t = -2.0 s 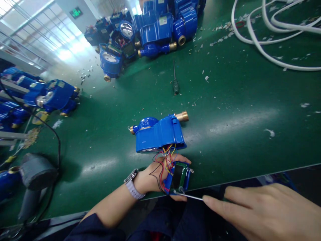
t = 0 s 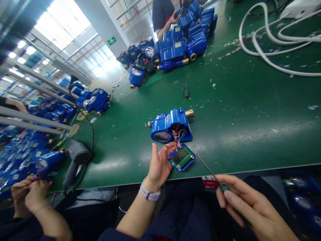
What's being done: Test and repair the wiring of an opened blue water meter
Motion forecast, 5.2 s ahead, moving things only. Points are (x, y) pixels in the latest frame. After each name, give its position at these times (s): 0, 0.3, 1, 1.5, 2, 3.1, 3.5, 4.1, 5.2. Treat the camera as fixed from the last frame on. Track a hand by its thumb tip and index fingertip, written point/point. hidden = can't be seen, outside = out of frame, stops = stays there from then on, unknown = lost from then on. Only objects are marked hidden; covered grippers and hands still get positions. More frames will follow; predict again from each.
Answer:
long green-handled screwdriver: (217, 181) (217, 183) (218, 187) (215, 199) (205, 192) (201, 185) (198, 190) (198, 187) (200, 190)
left hand: (154, 142)/(177, 144) (162, 144)/(182, 143) (164, 141)/(189, 142) (169, 150)/(184, 144) (160, 147)/(186, 144) (163, 149)/(185, 146) (161, 148)/(184, 146) (161, 144)/(186, 146) (166, 149)/(187, 146)
right hand: (224, 188)/(211, 179) (224, 190)/(210, 180) (228, 196)/(211, 182) (220, 208)/(206, 194) (217, 197)/(196, 187) (207, 187)/(191, 181) (199, 190)/(186, 182) (198, 186)/(185, 179) (201, 188)/(187, 182)

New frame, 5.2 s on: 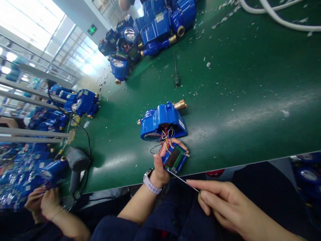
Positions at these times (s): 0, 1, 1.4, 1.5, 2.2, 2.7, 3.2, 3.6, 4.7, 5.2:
long green-handled screwdriver: (198, 191) (184, 185) (199, 180) (202, 193) (198, 184) (206, 170) (201, 187) (199, 184) (196, 188) (189, 187)
right hand: (198, 190)/(184, 182) (182, 185)/(170, 168) (195, 179)/(185, 161) (203, 199)/(187, 176) (227, 195)/(196, 188) (208, 179)/(196, 173) (222, 196)/(197, 190) (220, 193)/(196, 189) (211, 196)/(187, 184) (199, 198)/(179, 172)

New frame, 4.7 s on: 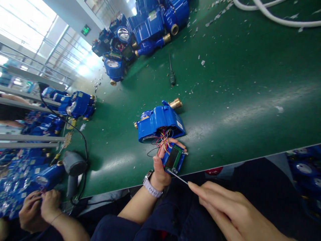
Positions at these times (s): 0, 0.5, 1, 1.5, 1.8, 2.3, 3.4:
long green-handled screwdriver: (193, 187) (186, 187) (182, 185) (182, 186) (184, 182) stops
left hand: (154, 156)/(177, 143) (152, 154)/(174, 143) (149, 154)/(174, 142) (148, 154)/(170, 141) (148, 154)/(170, 141) (148, 153)/(172, 140) (150, 155)/(173, 141)
right hand: (209, 196)/(185, 184) (197, 197)/(176, 173) (184, 187)/(169, 167) (181, 187)/(168, 167) (181, 182)/(171, 164) (199, 191)/(177, 180) (194, 187)/(173, 165)

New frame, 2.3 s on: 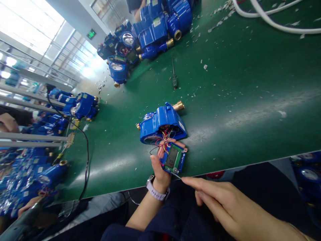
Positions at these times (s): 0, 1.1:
right hand: (201, 194)/(179, 183) (197, 191)/(175, 168)

